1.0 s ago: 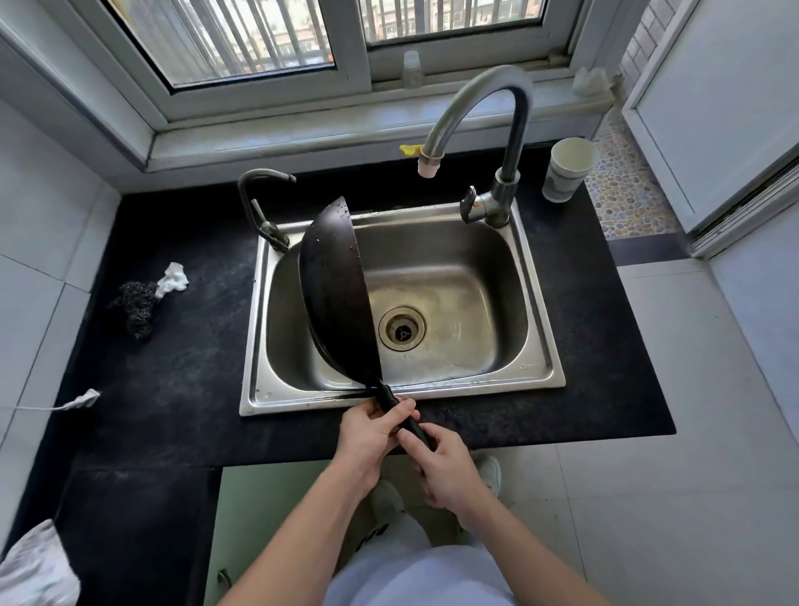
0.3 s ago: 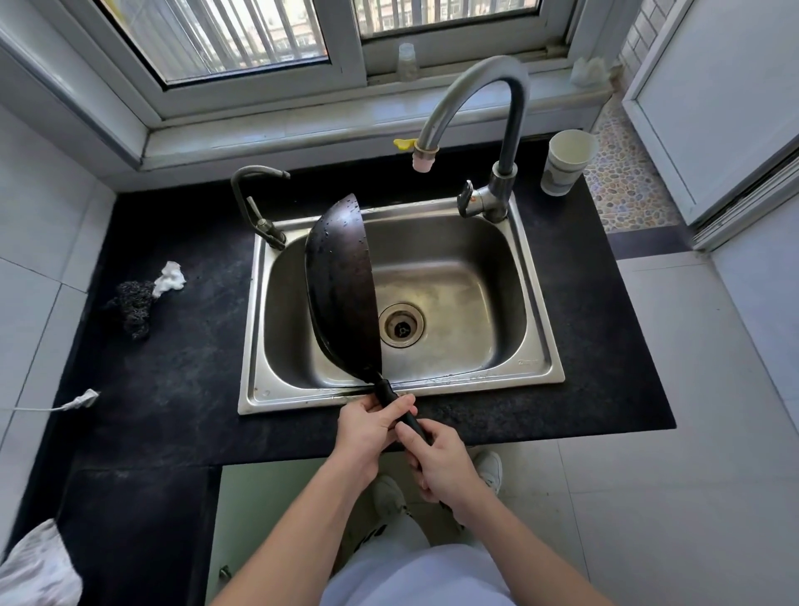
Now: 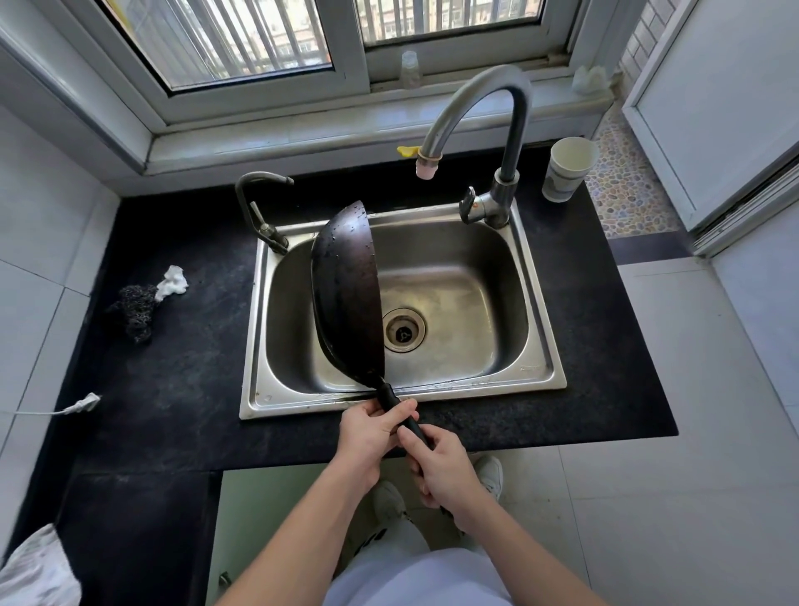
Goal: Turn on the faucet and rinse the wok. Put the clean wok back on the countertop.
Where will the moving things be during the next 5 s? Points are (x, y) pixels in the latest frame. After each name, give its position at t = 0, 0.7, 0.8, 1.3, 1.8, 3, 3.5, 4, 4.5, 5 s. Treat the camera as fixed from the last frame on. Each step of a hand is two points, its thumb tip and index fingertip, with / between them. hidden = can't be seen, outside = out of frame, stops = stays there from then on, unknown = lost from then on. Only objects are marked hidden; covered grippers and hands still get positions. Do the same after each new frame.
dark wok with black handle: (348, 297) (342, 293) (349, 291) (358, 311) (336, 309) outside hidden hidden hidden hidden
left hand: (414, 406)/(407, 407) (413, 401)/(416, 401) (413, 401)/(420, 401) (414, 416)/(427, 409) (397, 424)/(415, 415) outside outside unknown
right hand: (399, 431)/(400, 452) (399, 422)/(404, 444) (407, 423)/(408, 439) (384, 459)/(391, 460) (385, 448)/(383, 482) outside outside unknown

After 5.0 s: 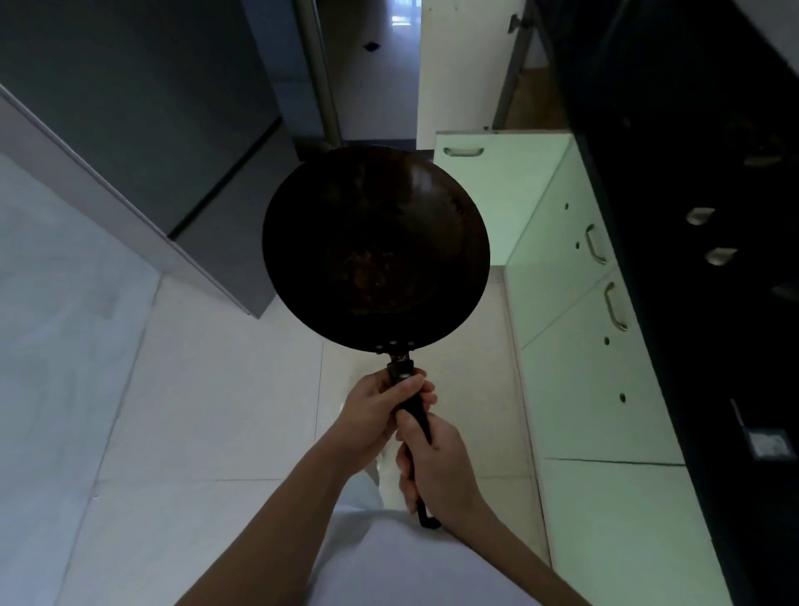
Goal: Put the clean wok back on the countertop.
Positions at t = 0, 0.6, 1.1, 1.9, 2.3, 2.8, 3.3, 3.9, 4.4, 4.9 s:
dark wok with black handle: (376, 251) (320, 79) (341, 23) outside outside outside outside outside outside outside
left hand: (418, 384)/(426, 382) (342, 184)/(352, 192) (356, 108)/(363, 118) (426, 14)/(433, 25) outside/(465, 2) outside outside outside/(605, 5) (609, 1)/(610, 11) (615, 1)/(615, 14)
right hand: (402, 412)/(401, 446) (325, 200)/(321, 221) (341, 116)/(338, 130) (411, 20)/(405, 27) outside outside outside outside outside outside

